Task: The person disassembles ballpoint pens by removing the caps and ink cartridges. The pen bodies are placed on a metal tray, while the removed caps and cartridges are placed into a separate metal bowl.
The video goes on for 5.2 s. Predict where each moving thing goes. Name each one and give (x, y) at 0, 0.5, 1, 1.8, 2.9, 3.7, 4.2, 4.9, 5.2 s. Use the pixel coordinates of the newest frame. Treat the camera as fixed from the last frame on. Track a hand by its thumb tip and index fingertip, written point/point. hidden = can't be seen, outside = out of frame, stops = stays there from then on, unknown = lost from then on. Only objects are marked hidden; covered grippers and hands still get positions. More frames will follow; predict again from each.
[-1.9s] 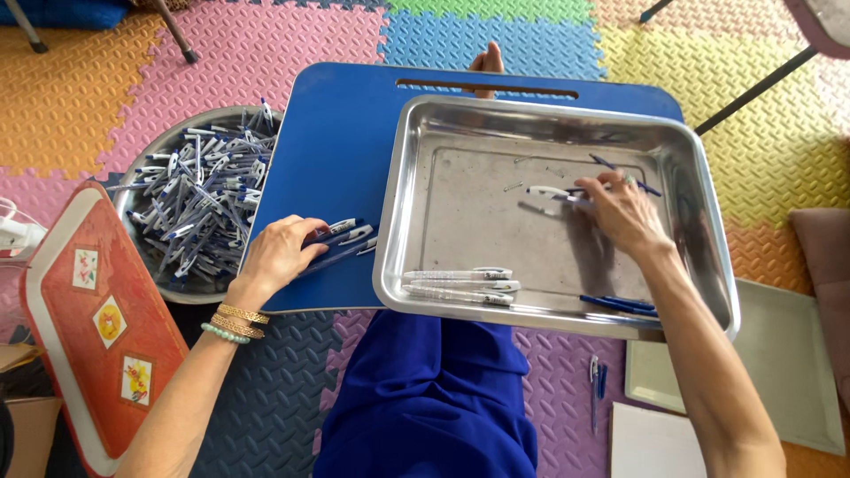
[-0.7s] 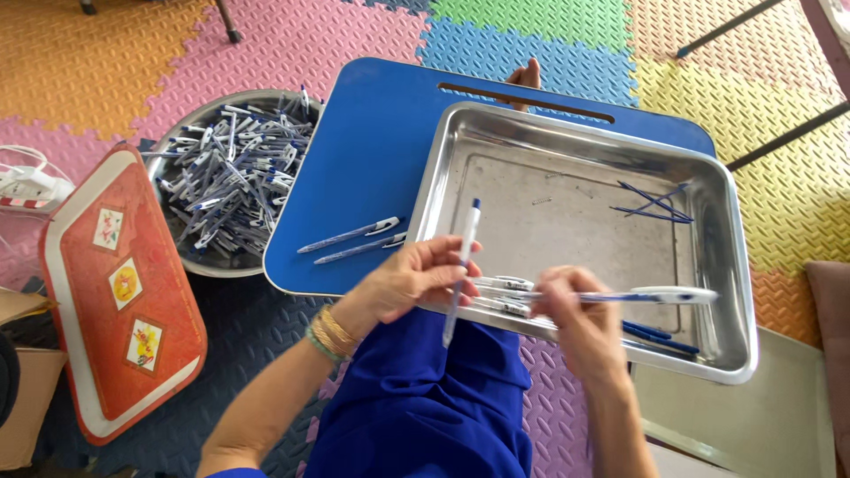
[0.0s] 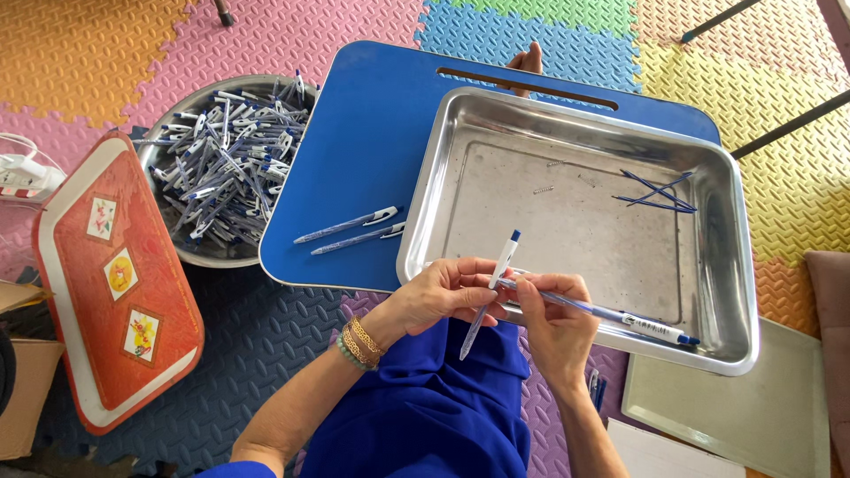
blue and white ballpoint pen: (598, 312) (554, 369) (611, 234) (669, 229) (597, 226) (721, 291) (610, 275) (594, 275) (545, 344)
blue and white ballpoint pen: (489, 295) (491, 300) (505, 292) (530, 265) (499, 274) stops
blue and white ballpoint pen: (347, 226) (347, 226) (347, 226) (347, 226) (347, 226) (348, 212) (466, 264) (480, 274) (486, 278)
blue ink cartridge: hidden hidden hidden (605, 252) (643, 211) stops
left hand: (495, 295)/(512, 270) (499, 300)/(509, 276) (505, 297)/(527, 277) (522, 271)/(545, 262) (485, 280)/(494, 266) (355, 216)/(353, 206) (469, 262)/(481, 235) (485, 278)/(498, 255) (494, 274)/(502, 257)
right hand: (516, 284)/(531, 286) (501, 299)/(512, 309) (565, 248)/(554, 270) (635, 249)/(613, 244) (612, 236)/(609, 234) (709, 283)/(684, 303) (533, 267)/(544, 260) (515, 261)/(525, 259) (498, 278)/(505, 283)

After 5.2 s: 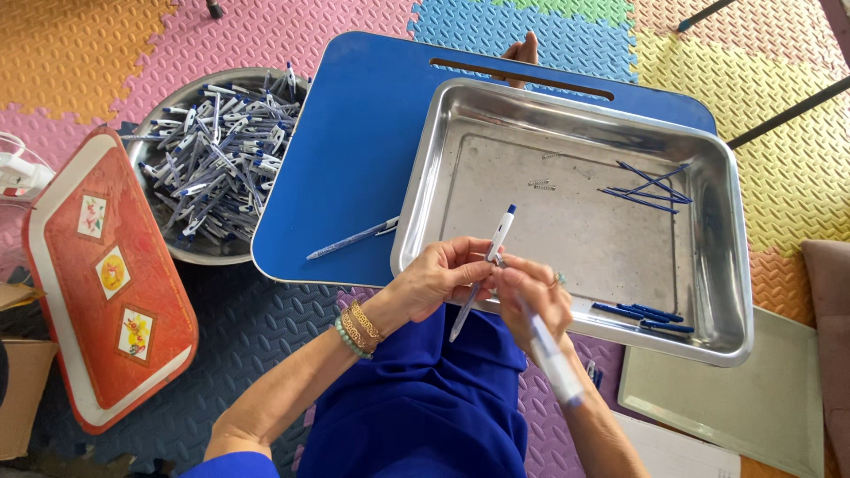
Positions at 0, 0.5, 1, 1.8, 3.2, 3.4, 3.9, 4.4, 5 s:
blue and white ballpoint pen: (542, 339) (598, 296) (645, 291) (669, 251) (649, 191) (605, 239) (720, 289) (589, 317) (580, 318)
blue and white ballpoint pen: (482, 272) (487, 281) (495, 272) (499, 259) (484, 267) (476, 265) stops
blue and white ballpoint pen: (353, 239) (353, 239) (353, 239) (353, 239) (353, 239) (353, 239) (359, 232) (439, 299) (468, 306)
blue pen plunger: hidden hidden hidden (641, 300) (623, 242) (613, 246) hidden hidden hidden
left hand: (491, 268)/(499, 251) (499, 273)/(511, 256) (504, 271)/(520, 252) (514, 273)/(524, 259) (485, 284)/(486, 273) (470, 268)/(480, 242) (356, 237)/(354, 227) (444, 298)/(455, 280) (476, 312)/(493, 287)
right hand: (494, 272)/(501, 277) (522, 262)/(534, 267) (566, 256)/(553, 257) (665, 274)/(659, 294) (658, 207)/(656, 196) (621, 254)/(620, 257) (695, 283)/(665, 299) (506, 305)/(510, 296) (498, 297)/(503, 293)

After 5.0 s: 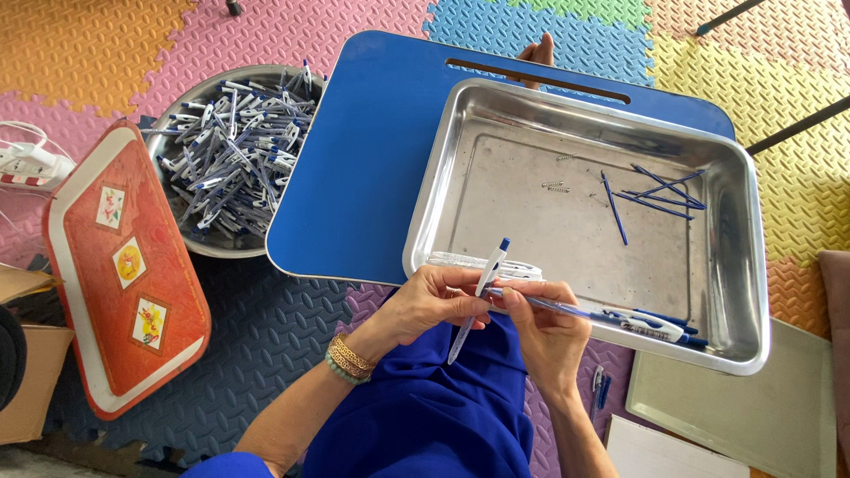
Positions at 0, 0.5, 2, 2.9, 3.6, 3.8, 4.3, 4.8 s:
blue and white ballpoint pen: (591, 316) (584, 348) (659, 220) (623, 214) (625, 184) (617, 188) (652, 186) (657, 162)
blue and white ballpoint pen: (478, 301) (478, 304) (542, 197) (566, 111) (517, 217) (496, 252) (502, 236) (502, 236)
blue pen plunger: hidden hidden (658, 310) (618, 264) (643, 283) stops
blue ink cartridge: hidden hidden hidden (594, 187) (609, 200) (593, 202) hidden hidden
left hand: (486, 307)/(504, 283) (493, 307)/(497, 283) (532, 189)/(534, 201) (579, 139)/(568, 135) (513, 218)/(517, 219) (500, 250)/(505, 238) (551, 196)/(556, 197) (562, 194)/(576, 176)
right hand: (509, 293)/(514, 289) (493, 294)/(504, 298) (643, 254)/(652, 263) (619, 250)/(623, 247) (628, 219)/(633, 211) (624, 221)/(628, 213) (655, 221)/(660, 214) (652, 190)/(670, 181)

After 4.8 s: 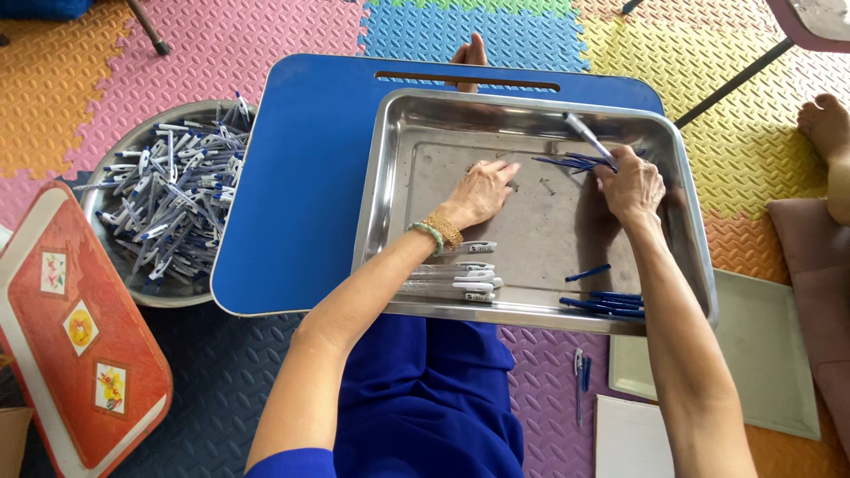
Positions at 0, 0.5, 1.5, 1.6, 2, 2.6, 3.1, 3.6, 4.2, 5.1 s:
blue and white ballpoint pen: (594, 142) (577, 191) (662, 195) (669, 189) (647, 180) (584, 196) (595, 192) (596, 195) (597, 204) (565, 161)
bunch of ballpoint pens: hidden hidden hidden hidden hidden (229, 197) (204, 208) (84, 191) (252, 193) (289, 226)
left hand: (508, 187)/(519, 167) (498, 177)/(499, 146) (249, 210)/(249, 160) (251, 197)/(256, 151) (251, 223)/(267, 170) (244, 237)/(254, 203) (225, 252)/(240, 227) (165, 250)/(149, 217) (355, 244)/(314, 187) (315, 200)/(317, 201)
right hand: (594, 169)/(609, 158) (596, 214)/(595, 217) (649, 227)/(640, 221) (652, 221)/(645, 218) (628, 215)/(625, 208) (575, 226)/(569, 223) (583, 225)/(579, 221) (582, 227)/(577, 227) (585, 237)/(577, 229) (565, 182)/(563, 189)

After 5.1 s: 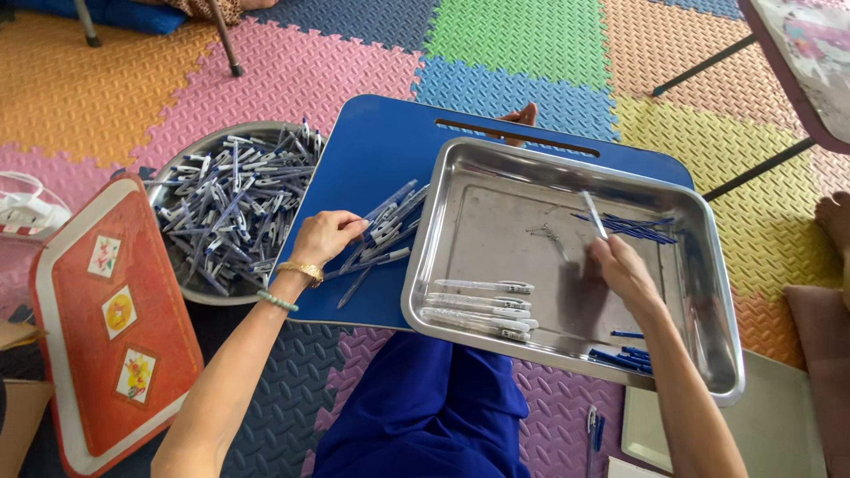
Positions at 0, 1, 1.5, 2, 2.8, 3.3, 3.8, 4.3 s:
blue and white ballpoint pen: (595, 219) (648, 170) (532, 269) (531, 263) (594, 326) (593, 346) (603, 268) (696, 269)
blue and white ballpoint pen: (369, 215) (341, 251) (436, 333) (472, 338) (487, 326) (487, 330) (494, 316) (486, 296)
blue pen plunger: hidden hidden hidden hidden hidden hidden (548, 285) (645, 310)
left hand: (367, 222)/(366, 224) (389, 256)/(388, 251) (476, 319)/(475, 304) (482, 334)/(504, 308) (495, 329)/(516, 303) (501, 328)/(510, 302) (508, 320)/(523, 301) (493, 306)/(510, 293)
right hand: (594, 238)/(590, 243) (638, 194)/(634, 210) (505, 291)/(504, 289) (519, 298)/(519, 292) (527, 313)/(538, 312) (513, 317)/(530, 318) (561, 286)/(548, 272) (672, 290)/(665, 317)

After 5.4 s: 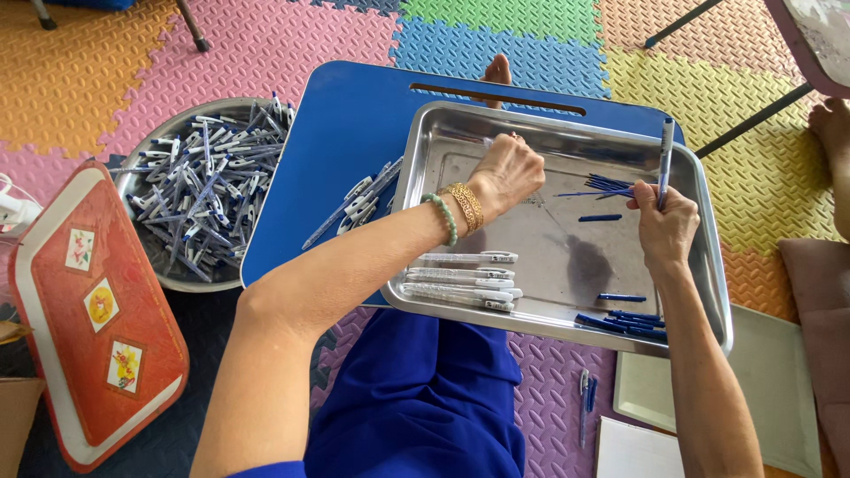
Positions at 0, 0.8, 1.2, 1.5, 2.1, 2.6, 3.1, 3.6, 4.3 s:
blue and white ballpoint pen: (665, 166) (583, 238) (647, 258) (675, 257) (504, 270) (550, 250) (568, 299) (564, 311) (564, 234)
blue and white ballpoint pen: (502, 153) (455, 263) (455, 263) (455, 263) hidden hidden hidden hidden hidden
blue and white ballpoint pen: hidden hidden (361, 182) (371, 180) (392, 225) (454, 309) (457, 299) (457, 305) (458, 307)
blue pen plunger: (600, 218) (607, 254) hidden hidden hidden hidden hidden hidden hidden
left hand: (515, 172)/(509, 176) (405, 222)/(412, 204) (334, 192)/(339, 197) (376, 181)/(364, 181) (415, 240)/(401, 225) (464, 312)/(482, 286) (461, 305)/(483, 279) (472, 307)/(483, 274) (471, 308)/(487, 280)
right hand: (641, 180)/(632, 195) (603, 254)/(613, 261) (636, 279)/(633, 283) (653, 254)/(614, 269) (495, 264)/(459, 248) (505, 267)/(491, 261) (493, 291)/(504, 286) (478, 292)/(497, 293) (512, 252)/(499, 253)

